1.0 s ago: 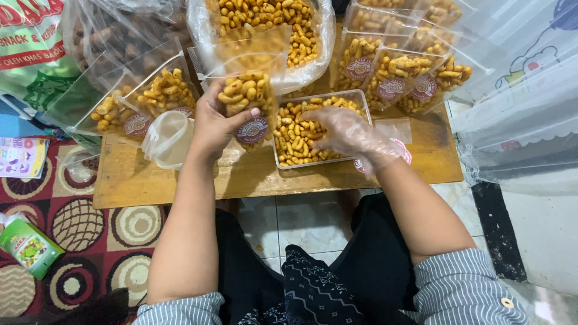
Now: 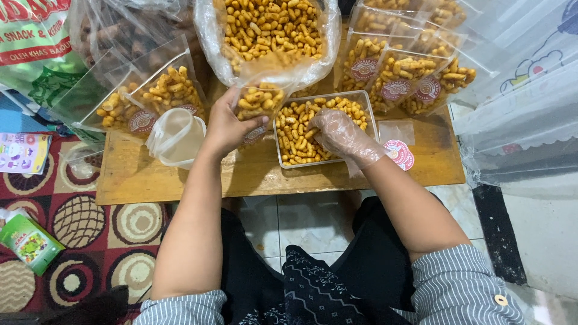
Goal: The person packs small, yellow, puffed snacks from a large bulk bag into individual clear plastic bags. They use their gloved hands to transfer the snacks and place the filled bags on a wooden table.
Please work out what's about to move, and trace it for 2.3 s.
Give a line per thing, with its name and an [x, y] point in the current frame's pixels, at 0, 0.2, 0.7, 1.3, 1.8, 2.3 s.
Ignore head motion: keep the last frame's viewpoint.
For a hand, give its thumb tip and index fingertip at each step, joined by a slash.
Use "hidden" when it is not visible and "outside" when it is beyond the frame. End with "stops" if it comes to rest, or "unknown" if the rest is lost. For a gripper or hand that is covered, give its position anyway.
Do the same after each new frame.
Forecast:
clear plastic pouch of yellow snacks: [263, 95] [268, 101] [272, 106] [275, 109] [287, 116] [290, 116]
yellow puffed snack piece: [312, 133] [319, 123] [338, 103] [346, 89] [338, 104] [321, 108]
left hand: [272, 124]/[259, 89] [274, 128]/[264, 91] [277, 129]/[271, 97] [272, 132]/[272, 99] [273, 139]/[280, 106] [272, 138]/[280, 107]
right hand: [318, 137]/[310, 130] [322, 135]/[316, 126] [333, 115]/[327, 102] [341, 101]/[336, 89] [335, 111]/[325, 104] [324, 108]/[314, 98]

